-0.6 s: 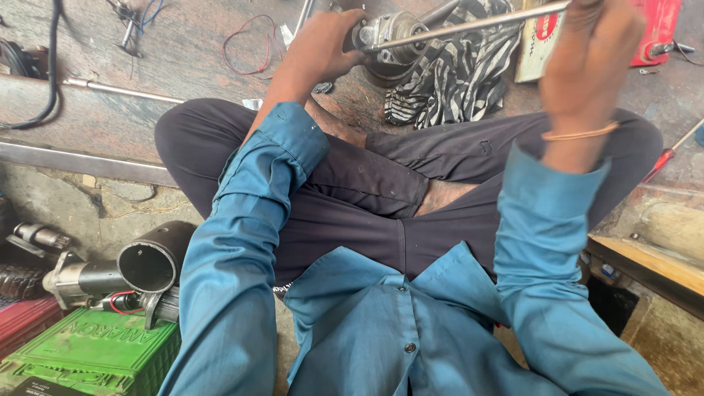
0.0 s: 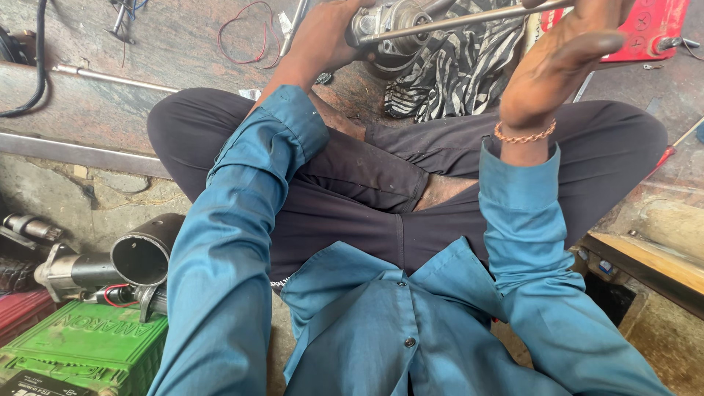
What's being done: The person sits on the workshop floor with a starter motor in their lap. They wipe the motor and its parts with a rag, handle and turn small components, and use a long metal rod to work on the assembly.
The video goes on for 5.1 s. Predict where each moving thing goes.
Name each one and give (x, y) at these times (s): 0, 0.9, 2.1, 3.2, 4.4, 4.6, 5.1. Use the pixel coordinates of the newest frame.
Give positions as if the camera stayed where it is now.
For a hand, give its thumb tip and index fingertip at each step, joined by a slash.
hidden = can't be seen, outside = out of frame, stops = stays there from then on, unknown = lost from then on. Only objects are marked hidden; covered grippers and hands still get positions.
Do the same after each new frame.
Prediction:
long steel T-handle socket wrench: (479, 18) (467, 5) (488, 16) (473, 9) (472, 20) (490, 23) (487, 22)
left hand: (372, 58)/(370, 2) (375, 50)/outside (375, 50)/outside (378, 49)/(367, 2) (378, 53)/(355, 31) (378, 52)/(358, 27) (376, 55)/(352, 45)
right hand: (603, 50)/outside outside (597, 48)/outside outside (587, 34)/(561, 7) outside/(569, 11) (596, 35)/(554, 17)

